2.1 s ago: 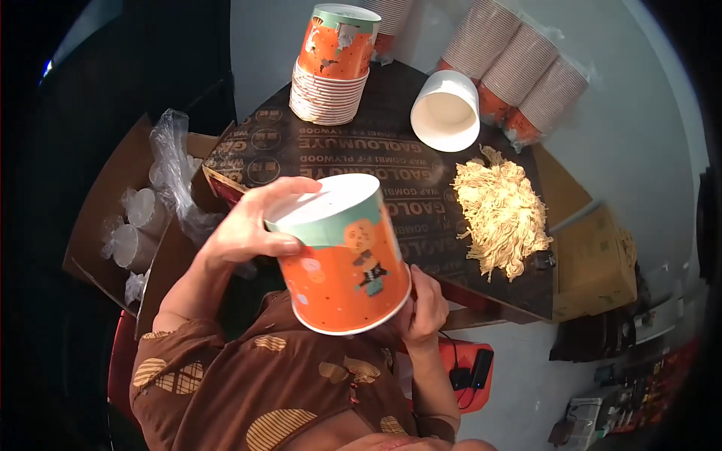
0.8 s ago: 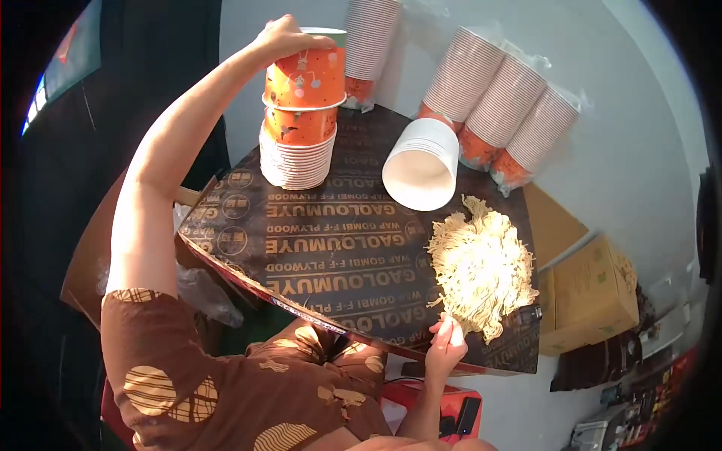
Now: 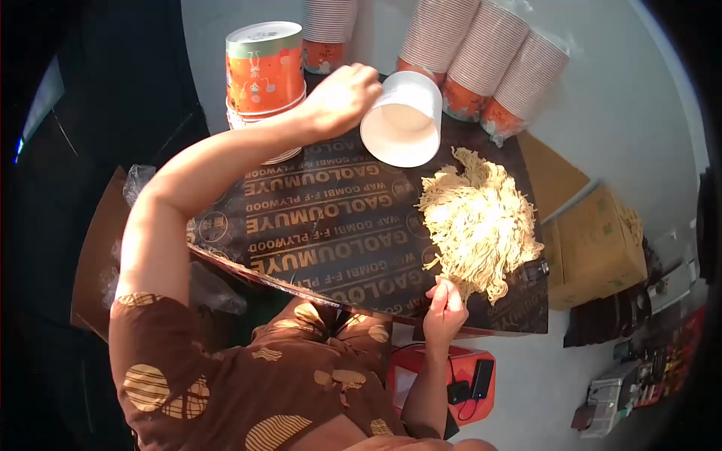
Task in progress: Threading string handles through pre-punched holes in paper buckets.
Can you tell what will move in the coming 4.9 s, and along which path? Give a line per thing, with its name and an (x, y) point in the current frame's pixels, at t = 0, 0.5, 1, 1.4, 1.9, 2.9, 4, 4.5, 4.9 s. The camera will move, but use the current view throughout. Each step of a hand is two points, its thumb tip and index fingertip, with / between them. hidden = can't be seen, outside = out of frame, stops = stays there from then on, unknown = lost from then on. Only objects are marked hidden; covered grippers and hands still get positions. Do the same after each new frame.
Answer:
orange printed paper bucket: (400, 131) (403, 131) (404, 144) (364, 184) (347, 201) (346, 201) (360, 201) (375, 206) (375, 209)
beige string: hidden hidden hidden hidden hidden hidden (409, 303) (400, 290) (401, 284)
left hand: (372, 101)/(371, 94) (402, 102)/(407, 96) (385, 117)/(395, 106) (334, 171)/(329, 160) (305, 227)/(274, 237) (301, 250)/(293, 258) (309, 209)/(311, 188) (336, 240)/(348, 249) (335, 243)/(346, 249)
right hand: (444, 285)/(439, 278) (436, 286)/(432, 279) (437, 284)/(434, 279) (487, 305)/(485, 300) (477, 301)/(481, 298) (487, 284)/(486, 275) (378, 312)/(380, 304) (404, 294)/(434, 270) (405, 289)/(435, 262)

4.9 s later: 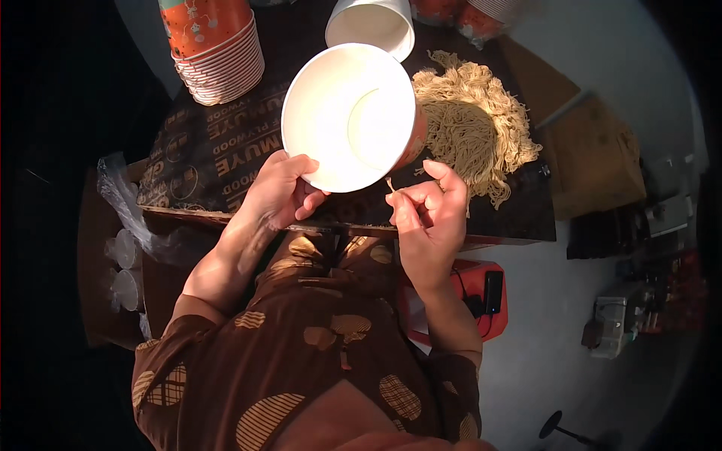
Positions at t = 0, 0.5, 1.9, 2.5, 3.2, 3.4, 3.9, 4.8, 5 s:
orange printed paper bucket: (352, 117) (354, 122) (334, 94) (337, 106) stops
beige string: (394, 193) (393, 194) (381, 203) (387, 201) (365, 215) (364, 217) (378, 203) (394, 143) (392, 141)
left hand: (313, 161)/(327, 167) (316, 162)/(330, 170) (285, 121)/(293, 154) (319, 156)/(323, 195) (359, 204)/(353, 226) (357, 211)/(349, 229) (334, 189)/(330, 200) (316, 192)/(313, 203) (316, 195)/(314, 205)
right hand: (399, 198)/(429, 162) (396, 198)/(425, 163) (387, 198)/(398, 174) (392, 197)/(408, 175) (369, 221)/(372, 212) (366, 223)/(369, 219) (381, 207)/(384, 210) (396, 148)/(395, 152) (392, 145)/(393, 150)

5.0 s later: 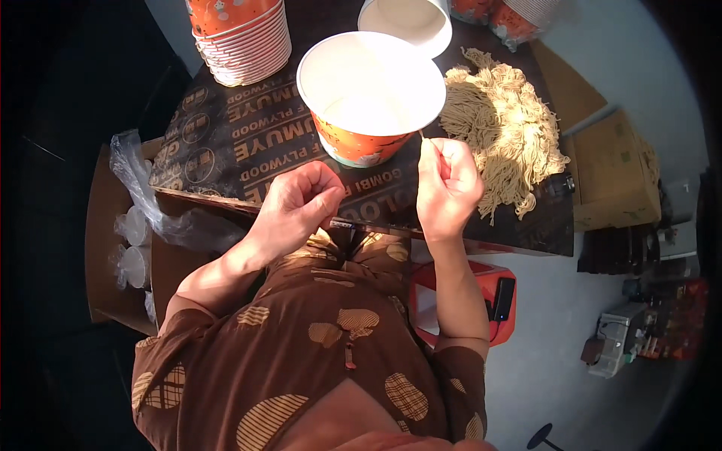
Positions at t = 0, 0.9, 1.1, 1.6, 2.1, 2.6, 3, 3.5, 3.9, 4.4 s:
orange printed paper bucket: (369, 97) (360, 101) (353, 130) (329, 153) (341, 147) (347, 145) (354, 141) (354, 137) (346, 139) (342, 139)
beige string: (424, 140) (413, 168) (394, 178) (385, 202) (387, 208) (381, 207) (379, 203) (384, 200) (401, 217) (387, 207)
left hand: (340, 191)/(337, 200) (347, 204)/(363, 174) (351, 235)/(358, 209) (365, 214)/(364, 207) (378, 211)/(371, 208) (371, 196)/(369, 203) (359, 184)/(371, 180) (370, 207)/(365, 202) (360, 203)/(357, 197) (357, 202)/(356, 201)
right hand: (425, 145)/(425, 150) (411, 165)/(403, 167) (402, 179)/(395, 186) (385, 204)/(383, 212) (389, 208)/(387, 222) (394, 201)/(398, 213) (397, 192)/(401, 204) (399, 191)/(402, 203) (416, 217)/(414, 212) (392, 213)/(397, 216)

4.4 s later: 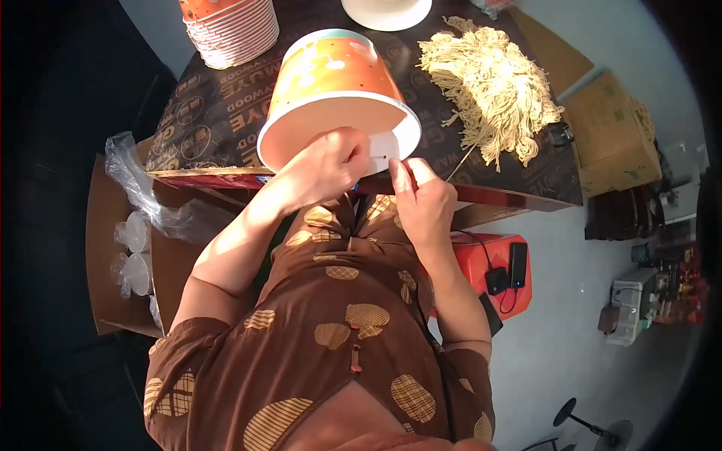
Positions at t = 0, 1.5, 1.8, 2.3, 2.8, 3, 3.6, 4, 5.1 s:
orange printed paper bucket: (337, 101) (373, 104) (363, 99) (371, 101) (381, 90) (377, 89) (384, 97) (382, 96) (378, 94)
beige string: (390, 160) (406, 162) (405, 164) (403, 163) (407, 152) (407, 149) (398, 166) (353, 222) (387, 160)
left hand: (359, 156)/(357, 157) (389, 160)/(390, 160) (388, 156)/(389, 157) (390, 157)/(392, 160) (390, 151)/(396, 157) (391, 147)/(397, 153) (398, 148)/(389, 156) (399, 143)/(392, 145) (397, 130)/(389, 138)
right hand: (396, 165)/(401, 170) (408, 175)/(408, 175) (410, 169)/(406, 169) (411, 169)/(412, 164) (416, 152)/(418, 150) (419, 148)/(421, 150) (402, 172)/(401, 171) (369, 264)/(356, 239) (388, 170)/(394, 162)

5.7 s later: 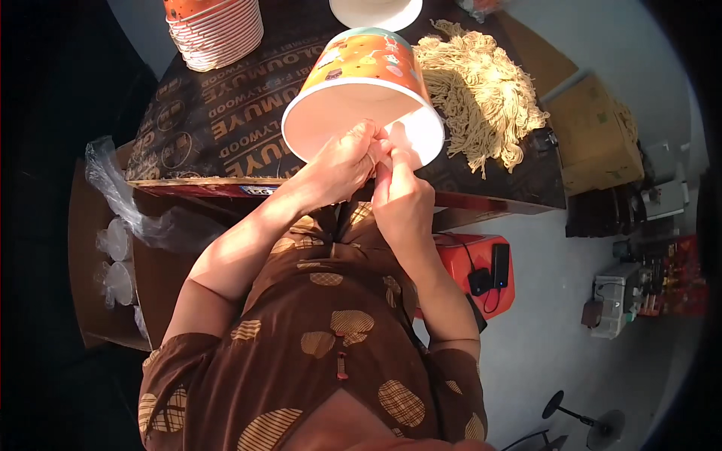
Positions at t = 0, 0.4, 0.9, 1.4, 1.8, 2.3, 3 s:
left hand: (384, 143)/(380, 146) (386, 139)/(378, 145) (385, 135)/(382, 136) (385, 133)/(373, 149) (382, 134)/(377, 146) (370, 156)/(368, 158) (366, 160)/(370, 156)
right hand: (381, 165)/(388, 151) (387, 162)/(391, 162) (382, 160)/(386, 154) (377, 167)/(382, 166) (378, 166)/(382, 167) (386, 162)/(387, 155) (372, 174)/(383, 171)

